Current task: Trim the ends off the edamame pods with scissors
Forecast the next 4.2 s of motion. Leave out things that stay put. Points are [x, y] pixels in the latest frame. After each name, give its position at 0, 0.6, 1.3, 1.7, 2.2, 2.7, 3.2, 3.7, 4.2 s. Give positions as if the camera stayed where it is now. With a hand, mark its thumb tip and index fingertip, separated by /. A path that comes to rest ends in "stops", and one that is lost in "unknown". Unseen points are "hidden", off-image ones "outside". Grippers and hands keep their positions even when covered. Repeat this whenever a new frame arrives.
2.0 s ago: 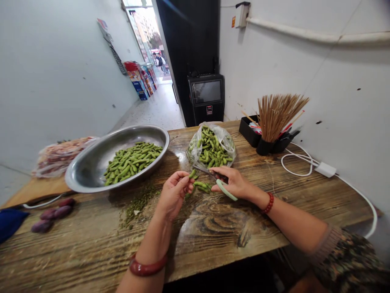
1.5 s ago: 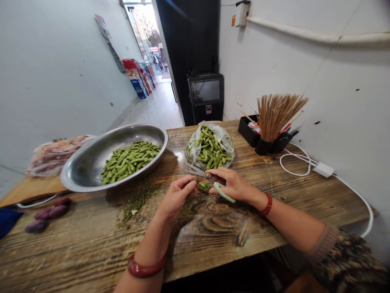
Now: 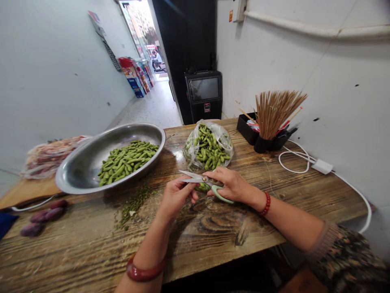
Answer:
scissors with pale green handles: [208, 182] [214, 176] [211, 177] [211, 177] [208, 180] [206, 184] [206, 183] [211, 176] [207, 181]
green edamame pod: hidden [188, 190] [179, 182] [181, 177] [179, 182] [181, 184] [179, 184] [178, 182] [183, 177]
left hand: [199, 182]/[200, 185] [180, 176]/[181, 176] [190, 182]/[187, 182] [187, 178]/[190, 173] [192, 181]/[185, 181] [196, 183]/[189, 183] [197, 183]/[190, 183] [191, 180]/[184, 182] [185, 173]/[181, 179]
right hand: [210, 195]/[204, 175] [210, 188]/[207, 168] [209, 188]/[206, 169] [209, 189]/[205, 171] [208, 195]/[204, 175] [209, 197]/[202, 178] [209, 197]/[203, 179] [209, 187]/[207, 172] [208, 197]/[203, 174]

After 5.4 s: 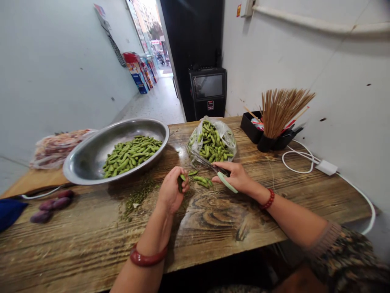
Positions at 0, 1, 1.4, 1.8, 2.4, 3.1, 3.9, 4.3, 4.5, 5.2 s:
scissors with pale green handles: [215, 170] [215, 171] [212, 175] stops
green edamame pod: [203, 184] [190, 173] [187, 174] [186, 177] [186, 177] [184, 176] [186, 173] [184, 174] stops
left hand: [186, 169]/[184, 175] [198, 175]/[197, 171] [196, 174]/[193, 174] [199, 175]/[199, 173] [199, 175]/[198, 174] [196, 173]/[193, 175] [193, 174]/[192, 170] stops
right hand: [213, 181]/[211, 166] [212, 182]/[210, 166] [212, 190]/[207, 169] [212, 193]/[207, 172] [211, 194]/[207, 173] [211, 189]/[208, 172] [212, 193]/[206, 171] [212, 193]/[206, 172] [212, 192]/[207, 171] [212, 189]/[207, 171]

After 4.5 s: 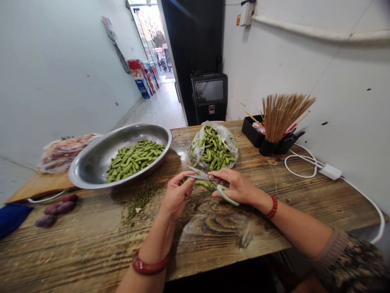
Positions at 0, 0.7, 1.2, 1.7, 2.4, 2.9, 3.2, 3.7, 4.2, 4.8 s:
scissors with pale green handles: [213, 181] [214, 180] [213, 180] [219, 175] [217, 174] [214, 179] [213, 181] [214, 181] [216, 176] [213, 180]
green edamame pod: [204, 184] [204, 184] [204, 184] [204, 184] [193, 177] [189, 178] [191, 181] [190, 181] [192, 175] [186, 175]
left hand: [196, 178]/[195, 174] [197, 179]/[196, 175] [195, 178]/[193, 176] [194, 175]/[192, 177] [198, 180]/[195, 180] [199, 178]/[198, 177] [203, 180]/[202, 179] [200, 180]/[200, 181] [192, 175]/[191, 174] [194, 177]/[191, 173]
right hand: [214, 197]/[209, 175] [215, 194]/[209, 175] [214, 192]/[210, 175] [215, 185]/[213, 168] [215, 184]/[213, 169] [214, 195]/[210, 173] [213, 198]/[208, 175] [214, 198]/[209, 178] [213, 190]/[212, 172] [214, 197]/[209, 176]

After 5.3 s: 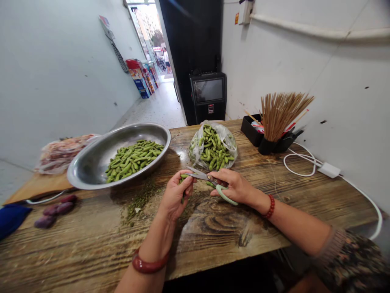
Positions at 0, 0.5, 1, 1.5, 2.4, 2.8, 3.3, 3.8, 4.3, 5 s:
scissors with pale green handles: [213, 181] [213, 180] [217, 173] [219, 172] [218, 169] [216, 175] stops
green edamame pod: [185, 177] [185, 175] [182, 185] hidden hidden hidden hidden hidden hidden hidden
green edamame pod: [196, 177] [196, 177] [196, 177] [196, 177] [199, 173] [196, 173] [194, 177] [194, 177] [190, 169] [195, 173]
right hand: [212, 196]/[208, 178] [213, 193]/[208, 176] [216, 184]/[213, 167] [216, 182]/[214, 165] [216, 180]/[215, 164] [214, 188]/[211, 169] [214, 195]/[209, 172] [214, 192]/[210, 173] [213, 190]/[211, 168] [213, 192]/[210, 172]

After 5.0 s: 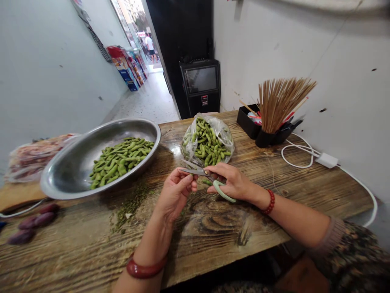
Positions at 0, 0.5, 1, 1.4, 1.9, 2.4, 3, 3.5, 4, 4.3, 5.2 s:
scissors with pale green handles: [210, 177] [210, 176] [214, 169] [213, 170] [210, 172] [209, 177] [209, 178] [213, 171] [209, 175] [209, 178] [209, 173]
green edamame pod: [207, 182] [207, 182] [205, 182] [203, 182] [189, 171] [184, 178] [182, 180] [181, 174] [183, 174] [181, 177] [183, 177]
left hand: [195, 176]/[191, 174] [182, 169]/[181, 170] [206, 185]/[210, 185] [202, 184]/[203, 184] [195, 175]/[192, 173] [197, 176]/[197, 177] [196, 177]/[195, 179] [190, 172]/[187, 174] [192, 175]/[190, 172] [193, 177]/[189, 174] [187, 171]/[187, 172]
right hand: [209, 192]/[204, 171] [211, 191]/[205, 170] [210, 180]/[209, 161] [209, 182]/[207, 163] [209, 189]/[205, 166] [209, 195]/[204, 170] [210, 194]/[204, 173] [209, 186]/[207, 168] [209, 192]/[204, 169] [210, 193]/[204, 170] [209, 188]/[204, 168]

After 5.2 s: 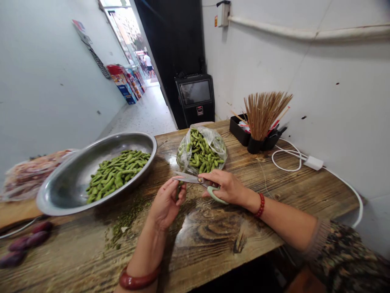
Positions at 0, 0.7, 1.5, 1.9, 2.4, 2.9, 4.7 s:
scissors with pale green handles: [204, 182] [205, 175] [223, 149] [223, 149] [224, 149] [223, 155] [220, 158]
green edamame pod: [179, 187] [113, 161] hidden hidden hidden hidden hidden
left hand: [182, 181]/[183, 182] [133, 152]/[128, 148] [201, 155]/[198, 143] [215, 156]/[208, 137] [220, 174]/[217, 154] [222, 204]/[215, 182] [182, 169]/[184, 160]
right hand: [204, 196]/[199, 177] [204, 188]/[202, 170] [218, 154]/[221, 142] [217, 154]/[220, 143] [218, 156]/[220, 144] [217, 160]/[219, 149] [213, 164]/[214, 152]

